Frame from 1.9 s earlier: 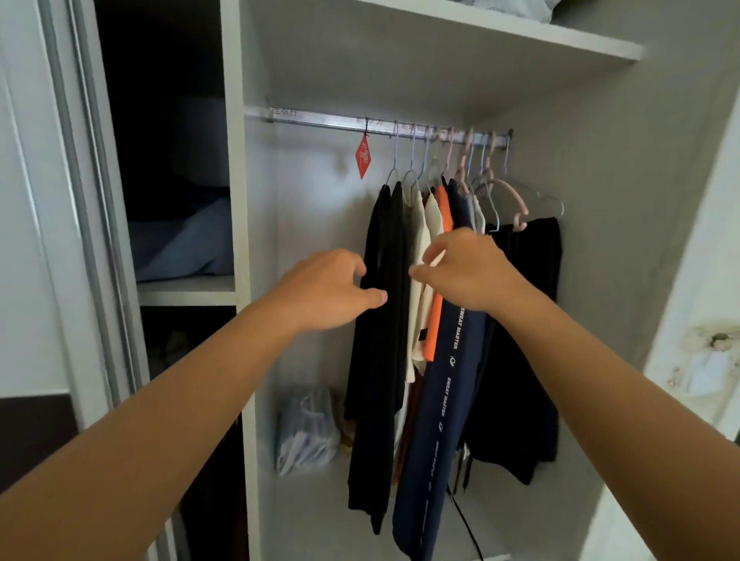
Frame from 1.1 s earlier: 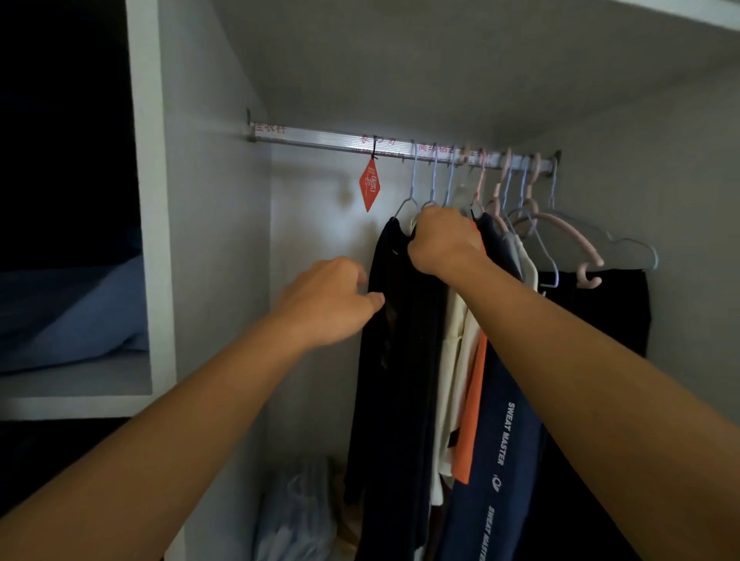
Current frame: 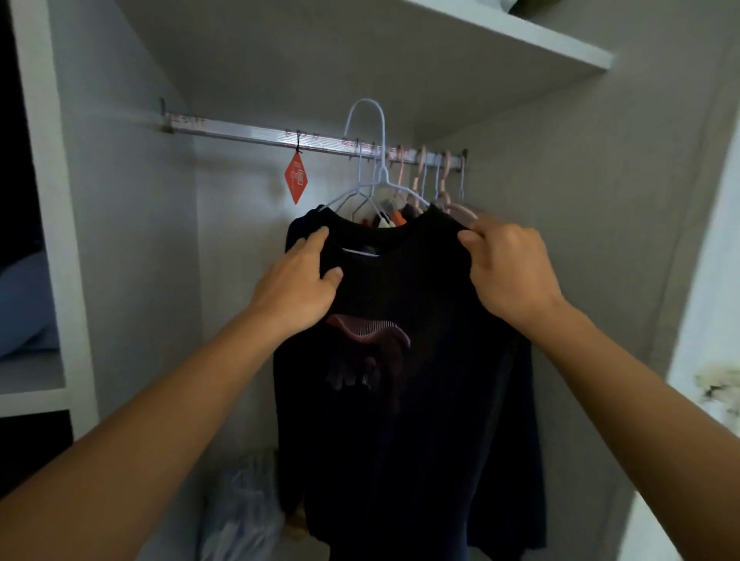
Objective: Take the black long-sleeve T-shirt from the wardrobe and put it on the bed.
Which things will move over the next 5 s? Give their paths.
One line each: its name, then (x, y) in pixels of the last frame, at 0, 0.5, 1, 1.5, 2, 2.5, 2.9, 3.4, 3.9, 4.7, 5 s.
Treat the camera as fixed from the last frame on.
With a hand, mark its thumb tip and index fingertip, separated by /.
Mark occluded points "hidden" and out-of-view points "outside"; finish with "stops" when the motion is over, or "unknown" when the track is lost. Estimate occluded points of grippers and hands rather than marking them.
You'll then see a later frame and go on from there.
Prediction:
black long-sleeve T-shirt on hanger: (399, 387) (442, 503) outside hidden hidden hidden hidden hidden hidden hidden hidden
left hand: (339, 266)/(323, 220) (334, 266)/(319, 227) (646, 396)/(607, 435) unknown
right hand: (468, 227)/(477, 249) (677, 299)/(695, 357) unknown

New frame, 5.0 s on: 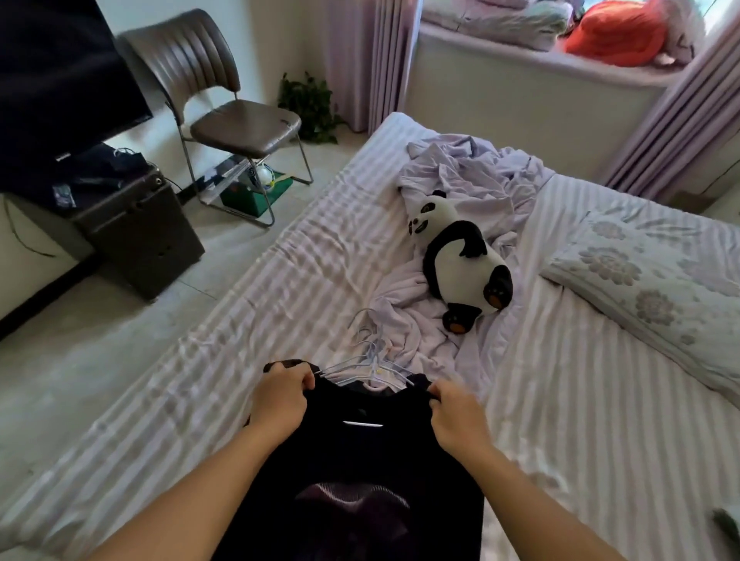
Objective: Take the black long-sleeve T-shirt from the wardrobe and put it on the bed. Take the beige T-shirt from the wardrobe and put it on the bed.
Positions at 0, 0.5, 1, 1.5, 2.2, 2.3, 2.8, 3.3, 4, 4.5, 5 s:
black long-sleeve T-shirt on hanger: (356, 486) (352, 511) (356, 500) (324, 512) (324, 512) (324, 512) (324, 512) hidden hidden hidden hidden
left hand: (293, 386)/(313, 384) (340, 425)/(326, 383) (349, 404)/(328, 377) (321, 432)/(297, 380) unknown
right hand: (439, 399)/(427, 399) (421, 404)/(416, 399) (390, 417)/(415, 387) (340, 426)/(361, 377) unknown

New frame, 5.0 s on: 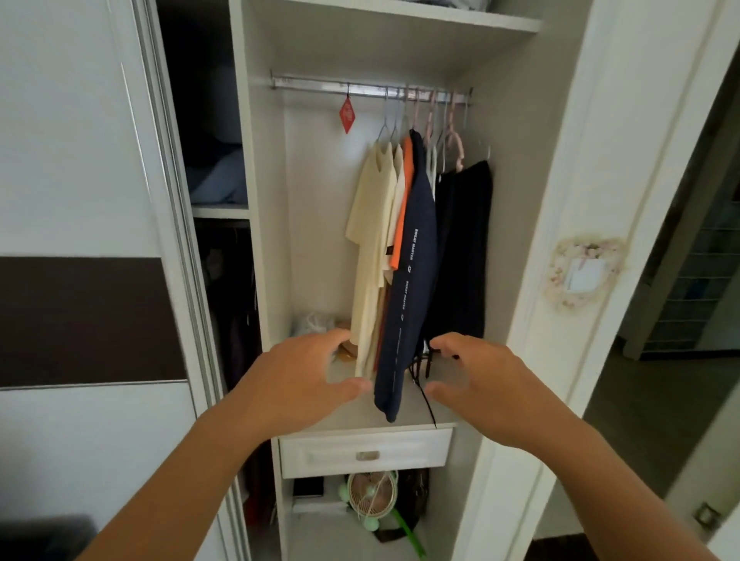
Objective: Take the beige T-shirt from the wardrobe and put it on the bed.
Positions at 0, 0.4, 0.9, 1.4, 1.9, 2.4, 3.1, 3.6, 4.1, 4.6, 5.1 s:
beige T-shirt on hanger: (371, 249) (371, 249) (371, 249) (374, 237) (378, 227) (390, 231) (408, 271) (489, 359) outside hidden hidden
left hand: (375, 375)/(360, 322) (337, 289)/(333, 265) (366, 215)/(358, 200) (372, 185)/(364, 174) (366, 176)/(361, 169) (372, 169)/(364, 153) (362, 173)/(355, 144) (435, 200)/(436, 215) outside unknown
right hand: (423, 376)/(425, 332) (372, 291)/(381, 260) (381, 195)/(390, 180) (392, 154)/(390, 151) (397, 128)/(397, 131) (425, 130)/(430, 141) (476, 167)/(477, 177) (606, 220)/(598, 234) unknown

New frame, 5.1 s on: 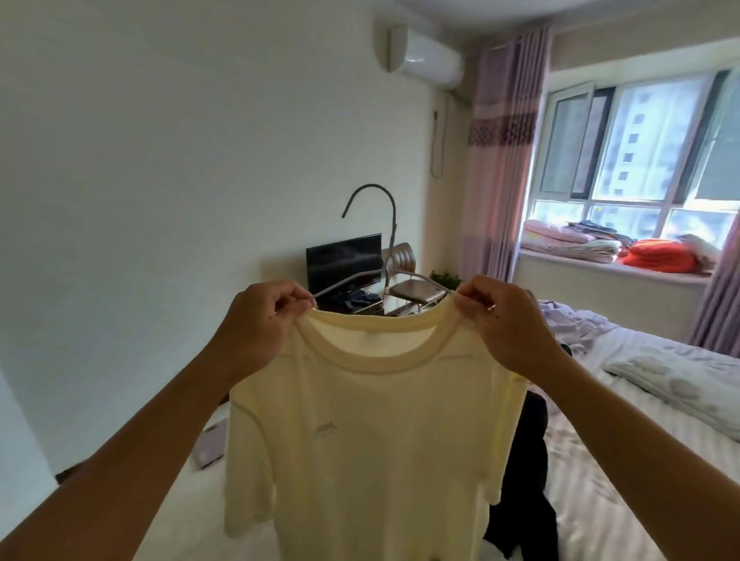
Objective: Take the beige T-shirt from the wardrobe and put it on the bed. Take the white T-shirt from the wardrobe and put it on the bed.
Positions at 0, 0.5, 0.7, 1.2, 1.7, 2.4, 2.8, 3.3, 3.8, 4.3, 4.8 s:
beige T-shirt on hanger: (379, 440) (445, 387) (469, 382) (484, 384) (478, 381) (488, 410) (485, 435) (482, 441) (469, 440) stops
left hand: (309, 297)/(317, 302) (410, 296)/(414, 300) (432, 298)/(435, 301) (452, 309)/(454, 311) (457, 318)/(458, 319) (473, 343)/(475, 345) (482, 372)/(475, 360) (488, 378)/(477, 366) (491, 342)/(481, 334) (449, 306)/(439, 290) (428, 300)/(406, 279)
right hand: (456, 296)/(454, 304) (514, 317)/(513, 317) (525, 314)/(524, 316) (524, 319)/(522, 321) (514, 327)/(513, 328) (522, 352)/(520, 355) (510, 374)/(512, 374) (496, 379)/(512, 375) (490, 340)/(497, 338) (463, 298)/(469, 288) (436, 296)/(430, 278)

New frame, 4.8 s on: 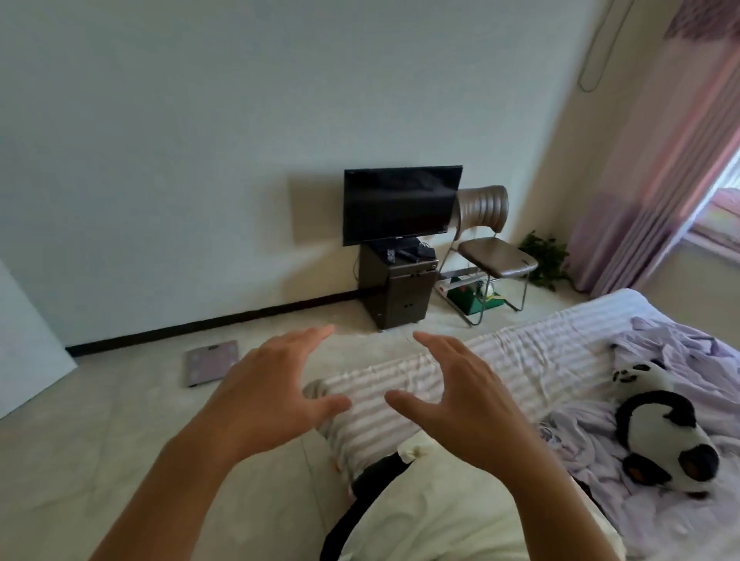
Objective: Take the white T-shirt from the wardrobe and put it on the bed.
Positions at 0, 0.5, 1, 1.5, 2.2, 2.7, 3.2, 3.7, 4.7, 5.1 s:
left hand: (358, 396)/(338, 312) outside unknown
right hand: (384, 391)/(410, 321) outside/(44, 432) unknown

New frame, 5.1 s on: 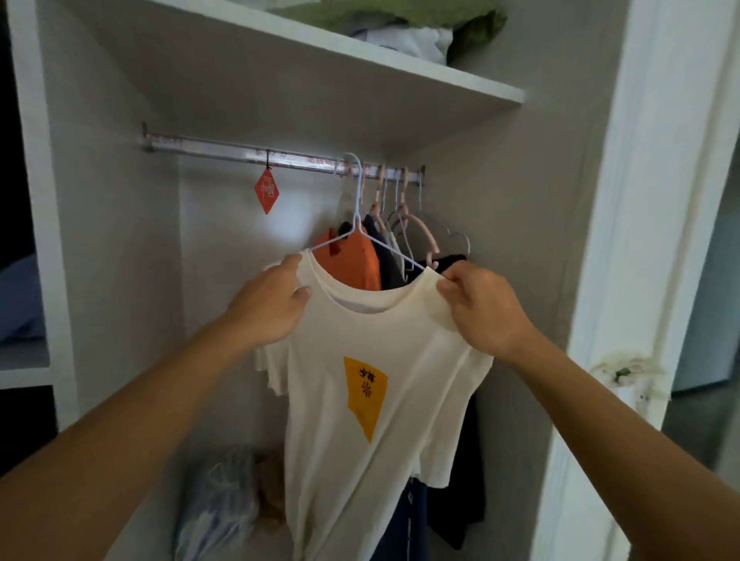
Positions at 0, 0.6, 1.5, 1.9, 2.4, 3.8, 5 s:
white T-shirt with orange square print on hanger: (364, 405) outside hidden hidden hidden hidden hidden
left hand: (308, 284)/(301, 254) (417, 361)/(418, 375) unknown
right hand: (442, 279)/(446, 292) (719, 467)/(721, 504) unknown

